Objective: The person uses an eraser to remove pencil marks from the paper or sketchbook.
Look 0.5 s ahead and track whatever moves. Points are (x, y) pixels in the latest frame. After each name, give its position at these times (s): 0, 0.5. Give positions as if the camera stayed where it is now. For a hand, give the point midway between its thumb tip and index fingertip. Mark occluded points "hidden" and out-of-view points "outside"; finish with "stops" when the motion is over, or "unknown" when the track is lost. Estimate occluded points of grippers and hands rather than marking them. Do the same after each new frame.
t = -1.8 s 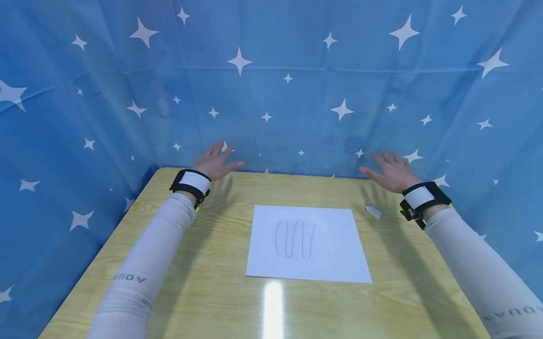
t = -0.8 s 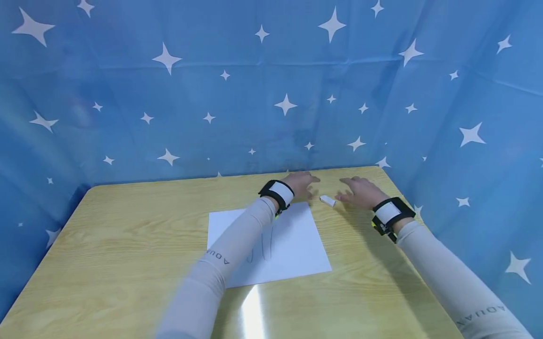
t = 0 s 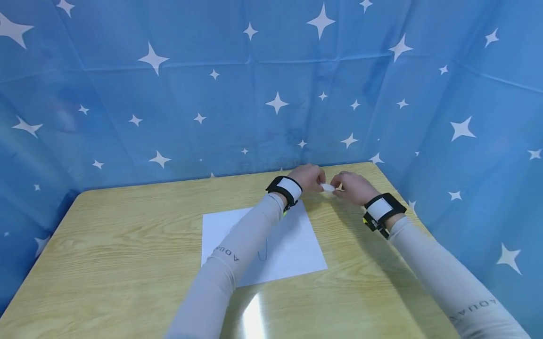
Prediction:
small white eraser: (328, 187) (320, 173)
left hand: (322, 187) (313, 174)
right hand: (330, 190) (322, 176)

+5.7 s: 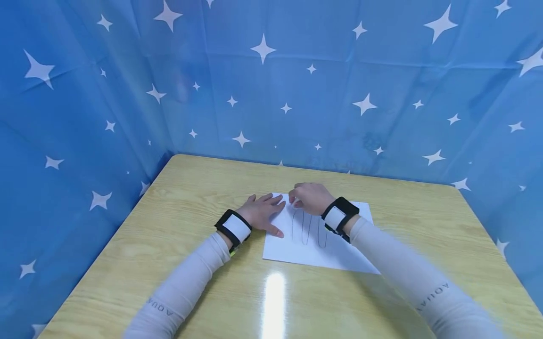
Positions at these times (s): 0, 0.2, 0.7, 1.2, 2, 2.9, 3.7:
small white eraser: (294, 204) (300, 205) (311, 207) (323, 209) (295, 203) hidden hidden
right hand: (294, 205) (304, 207) (290, 206) (316, 208) (295, 206) (292, 206) (303, 211)

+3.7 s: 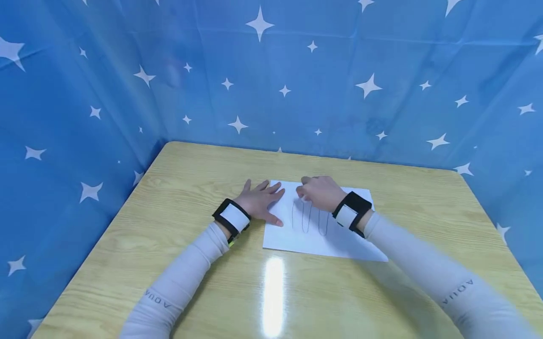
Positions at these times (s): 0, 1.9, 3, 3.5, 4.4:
right hand: (303, 200) (290, 199) (307, 199) (325, 202) (318, 201)

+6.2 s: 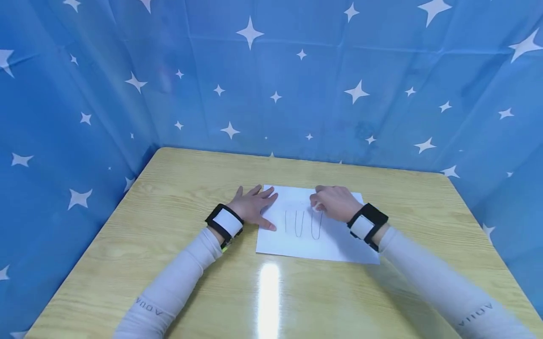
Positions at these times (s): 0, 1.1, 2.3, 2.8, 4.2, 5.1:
small white eraser: (316, 207) hidden (312, 206) (321, 209) (325, 212) (285, 205)

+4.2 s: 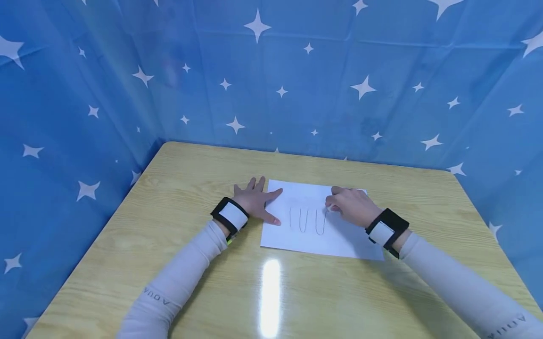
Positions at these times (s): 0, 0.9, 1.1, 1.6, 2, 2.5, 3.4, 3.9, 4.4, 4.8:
small white eraser: (330, 208) (289, 201) (296, 202) (311, 205) (325, 208) (309, 207) (326, 210) (306, 209) (309, 208) (311, 206)
right hand: (323, 208) (291, 205) (293, 205) (288, 204) (317, 209) (307, 209) (322, 211) (305, 210) (288, 207) (308, 209)

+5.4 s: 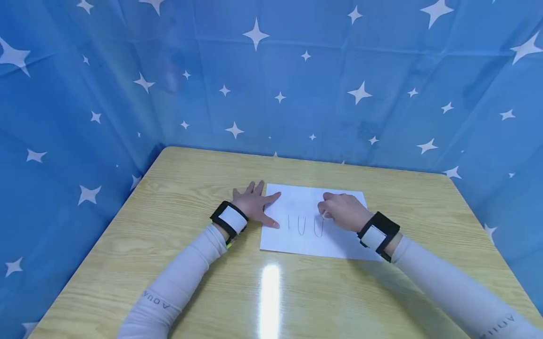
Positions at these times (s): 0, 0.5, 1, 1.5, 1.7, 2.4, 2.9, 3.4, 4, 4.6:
small white eraser: (324, 214) (312, 210) hidden hidden hidden hidden (323, 213) (323, 216) (306, 215) (286, 213)
right hand: (320, 215) (308, 212) (284, 211) (298, 211) (284, 210) (287, 212) (318, 214) (320, 217) (297, 215) (287, 214)

